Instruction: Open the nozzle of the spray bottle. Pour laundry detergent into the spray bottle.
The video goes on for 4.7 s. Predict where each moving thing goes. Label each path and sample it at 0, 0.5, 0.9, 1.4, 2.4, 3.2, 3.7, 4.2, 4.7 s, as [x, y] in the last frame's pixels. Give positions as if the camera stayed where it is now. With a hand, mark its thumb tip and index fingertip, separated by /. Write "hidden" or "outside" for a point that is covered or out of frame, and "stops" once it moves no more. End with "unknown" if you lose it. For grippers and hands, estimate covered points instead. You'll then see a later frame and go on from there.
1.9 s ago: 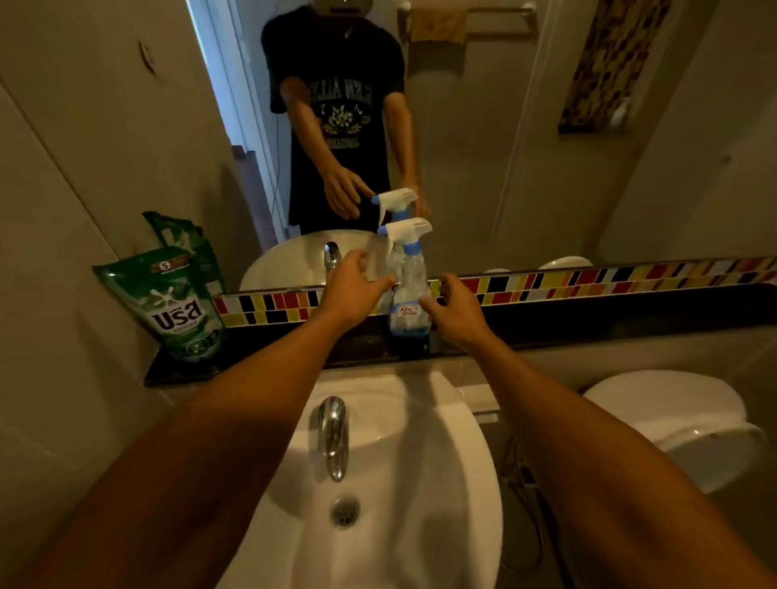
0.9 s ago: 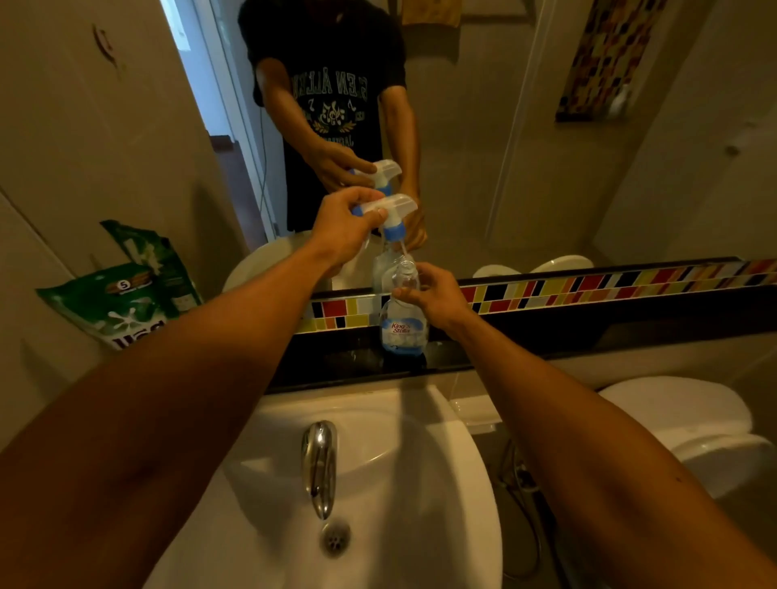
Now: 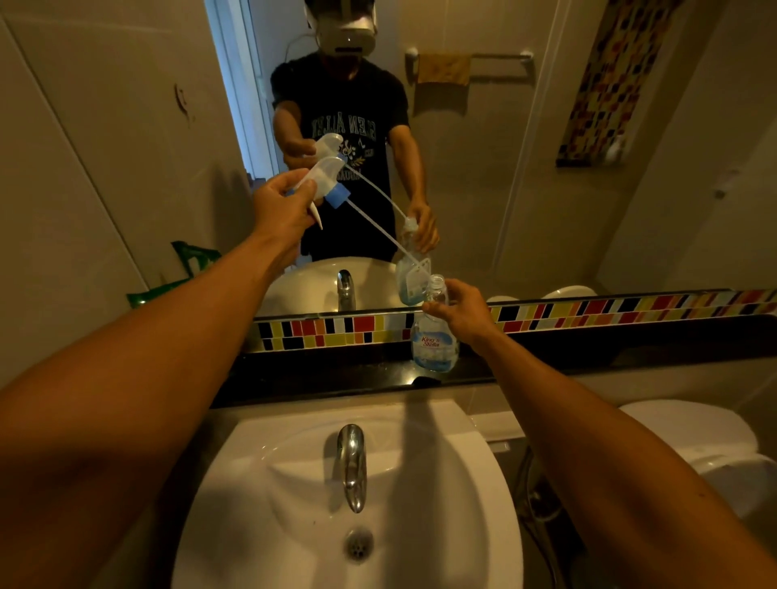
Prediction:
clear spray bottle with blue label: [433, 334] [426, 331] [400, 342] [372, 336] stops
white and blue spray nozzle with tube: [325, 181] [288, 230] [293, 309] [310, 350] [316, 358] [316, 358] [316, 358] [316, 358] hidden
green laundry detergent pouch: [158, 294] [158, 294] [158, 294] [158, 294] [158, 294] [158, 294] [90, 310] [129, 330] [264, 315]
left hand: [313, 185]/[311, 176] [279, 235]/[280, 230] [291, 325]/[293, 311] [306, 360]/[304, 357] [276, 352]/[273, 351] [146, 340]/[127, 325] [154, 330]/[160, 337] [202, 292]/[213, 295] [276, 251]/[285, 254]
right hand: [427, 305]/[431, 286] [427, 306]/[430, 287] [397, 319]/[399, 300] [369, 317]/[370, 295] [355, 333]/[364, 321] [234, 325]/[231, 309] [234, 319]/[225, 322] [289, 308]/[282, 318] [332, 308]/[330, 299]

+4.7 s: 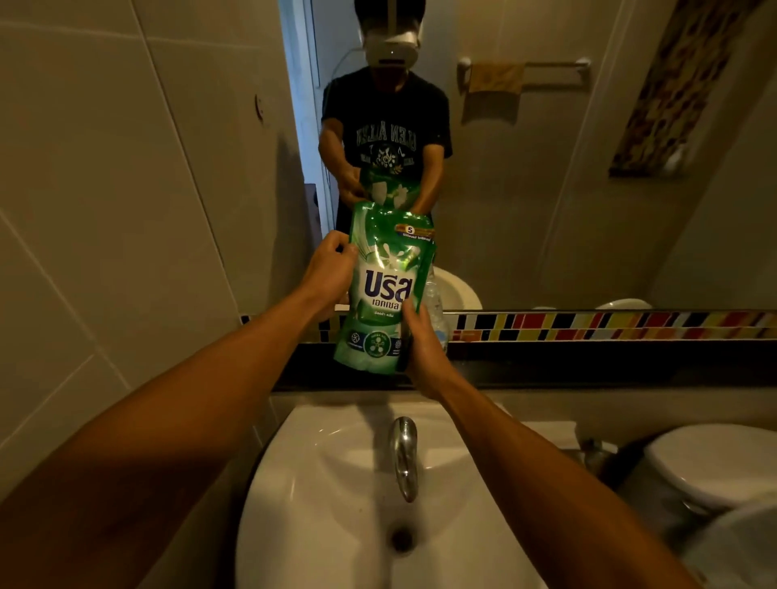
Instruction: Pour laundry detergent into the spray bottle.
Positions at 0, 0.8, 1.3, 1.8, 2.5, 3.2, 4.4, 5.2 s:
green laundry detergent pouch: [385, 289] [387, 312] [385, 309] [385, 305] [383, 304] [380, 301] [379, 295] [378, 293]
left hand: [354, 244]/[361, 248] [364, 269]/[363, 251] [371, 265]/[368, 248] [373, 260]/[371, 244] [378, 257]/[375, 241] [374, 251]/[374, 235] [376, 245]/[373, 229] [373, 239]/[374, 223]
right hand: [401, 300]/[395, 293] [393, 326]/[427, 301] [390, 320]/[426, 297] [390, 315]/[420, 293] [390, 314]/[417, 298] [387, 309]/[414, 294] [387, 303]/[413, 290] [386, 299]/[412, 285]

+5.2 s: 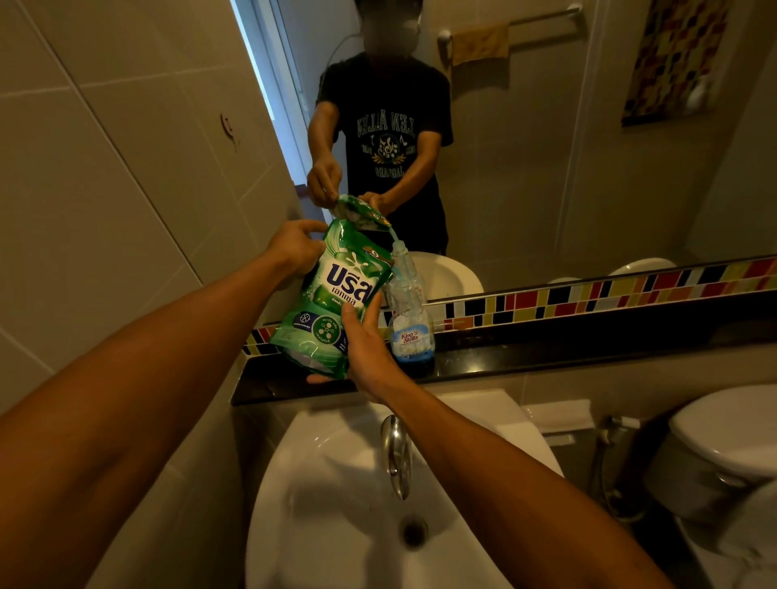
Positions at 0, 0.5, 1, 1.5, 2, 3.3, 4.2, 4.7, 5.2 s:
green laundry detergent pouch: [336, 298] [335, 296] [335, 296] [336, 295] [336, 294] [341, 294] [368, 325] [374, 327] [329, 326]
left hand: [326, 244]/[327, 227] [325, 243]/[328, 227] [325, 241]/[327, 226] [327, 239]/[330, 224] [325, 236]/[330, 222] [332, 237]/[336, 223] [333, 297]/[338, 294] [340, 309]/[346, 305] [290, 301]/[294, 300]
right hand: [340, 303]/[372, 284] [339, 302]/[370, 285] [343, 303]/[372, 287] [341, 300]/[371, 285] [341, 300]/[372, 285] [348, 301]/[374, 286] [367, 342]/[401, 301] [385, 359]/[394, 330] [358, 330]/[348, 328]

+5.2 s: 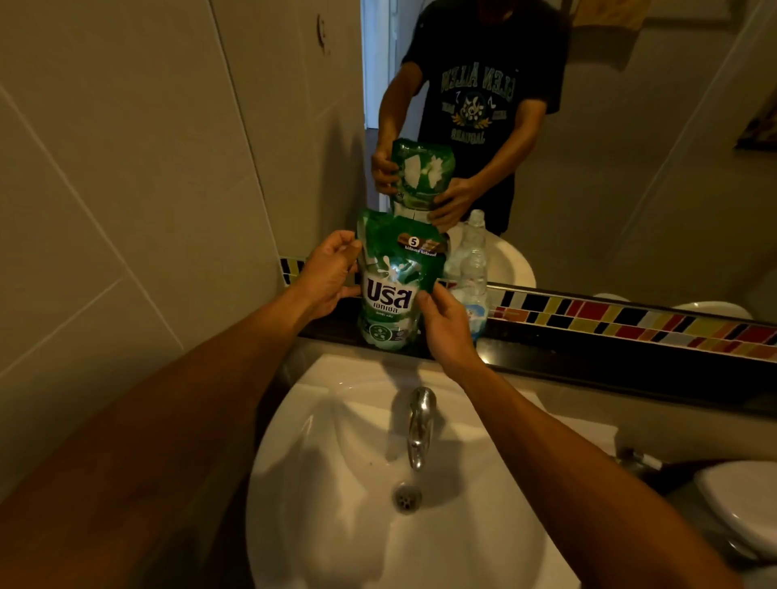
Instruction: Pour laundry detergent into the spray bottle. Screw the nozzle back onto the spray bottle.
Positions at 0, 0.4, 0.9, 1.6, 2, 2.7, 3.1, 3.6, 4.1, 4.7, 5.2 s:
clear spray bottle with blue label: [471, 304] [471, 304] [471, 304] [471, 304] [471, 304] [464, 307] [466, 309] [472, 318] [487, 342] [506, 369] [495, 359]
white and blue spray nozzle with tube: [404, 316] [404, 316] [404, 316] [404, 316] [404, 316] [408, 316] [401, 314] [397, 303] [390, 257] [386, 170] [405, 164]
green laundry detergent pouch: [395, 282] [319, 274] [284, 263] [298, 262] stops
left hand: [361, 244]/[366, 244] [295, 258]/[297, 255] [263, 256]/[264, 252] [344, 314]/[336, 304] [410, 324]/[397, 308] [415, 322]/[401, 315] [407, 320]/[393, 320] [402, 310]/[394, 305] [396, 260]/[386, 248] [391, 178]/[378, 157] [407, 178]/[399, 151]
right hand: [422, 295]/[411, 290] [366, 274]/[359, 272] [334, 261]/[330, 262] [398, 314]/[408, 301] [470, 311]/[495, 295] [457, 314]/[478, 290] [454, 319]/[472, 294] [460, 323]/[480, 302] [476, 346]/[494, 316] [489, 370]/[502, 337] [478, 360]/[494, 324]

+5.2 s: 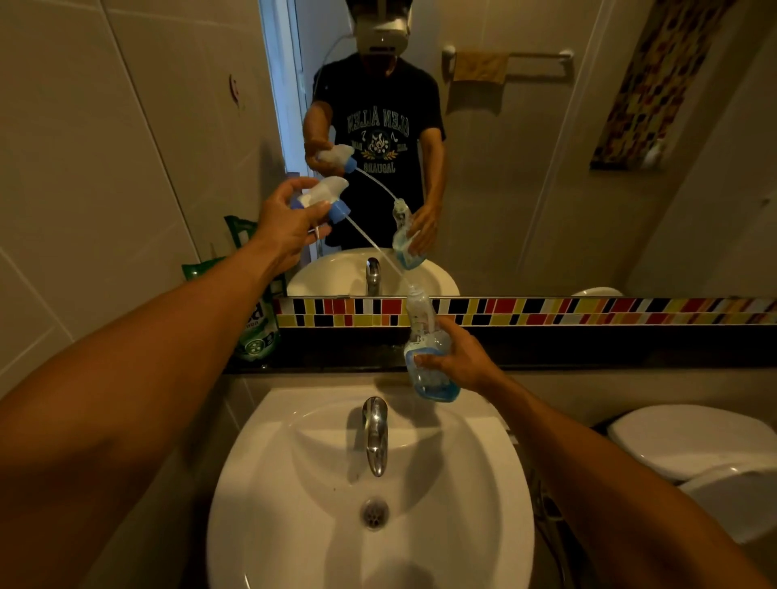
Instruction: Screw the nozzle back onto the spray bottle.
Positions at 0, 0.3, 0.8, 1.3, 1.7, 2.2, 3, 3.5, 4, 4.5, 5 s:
clear spray bottle with blue label: [430, 355] [407, 340] [397, 329] [391, 326] stops
white and blue spray nozzle with tube: [327, 197] [373, 218] [378, 230] [371, 226] [374, 223] [373, 220] stops
left hand: [330, 208]/[319, 187] [371, 227]/[369, 200] [375, 242]/[376, 213] [385, 241]/[366, 207] [388, 238]/[368, 206] [390, 235]/[367, 203] [381, 236]/[364, 207] [380, 238]/[364, 202] [379, 237]/[363, 203] stops
right hand: [415, 357]/[423, 324] [394, 342]/[404, 308] [382, 329]/[391, 297] [380, 327]/[384, 295] stops

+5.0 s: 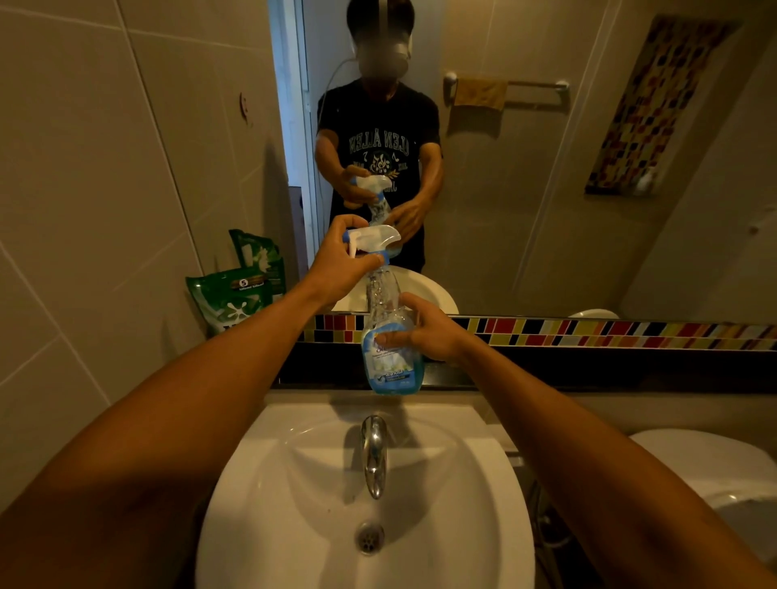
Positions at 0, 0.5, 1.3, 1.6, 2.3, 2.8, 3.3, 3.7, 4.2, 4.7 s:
clear spray bottle with blue label: [391, 340] [391, 341] [391, 343] [391, 343] [390, 349] [400, 344] [427, 349] [449, 349] [467, 339] [467, 338]
white and blue spray nozzle with tube: [375, 240] [376, 242] [374, 244] [376, 246] [381, 243] [391, 249] [409, 271] [448, 285] [467, 284] [470, 283]
left hand: [383, 259]/[367, 225] [386, 261]/[368, 226] [389, 255]/[367, 227] [383, 260]/[365, 229] [392, 263]/[380, 227] [399, 272]/[367, 212] [418, 374]/[422, 338] [448, 360]/[438, 335] [463, 348]/[455, 332] [463, 344]/[454, 326]
right hand: [381, 341]/[384, 313] [382, 342]/[385, 313] [383, 342]/[386, 314] [383, 343]/[386, 316] [383, 347]/[380, 317] [396, 347]/[394, 319] [423, 356]/[426, 325] [457, 354]/[460, 332] [480, 344]/[483, 327] [482, 342]/[487, 326]

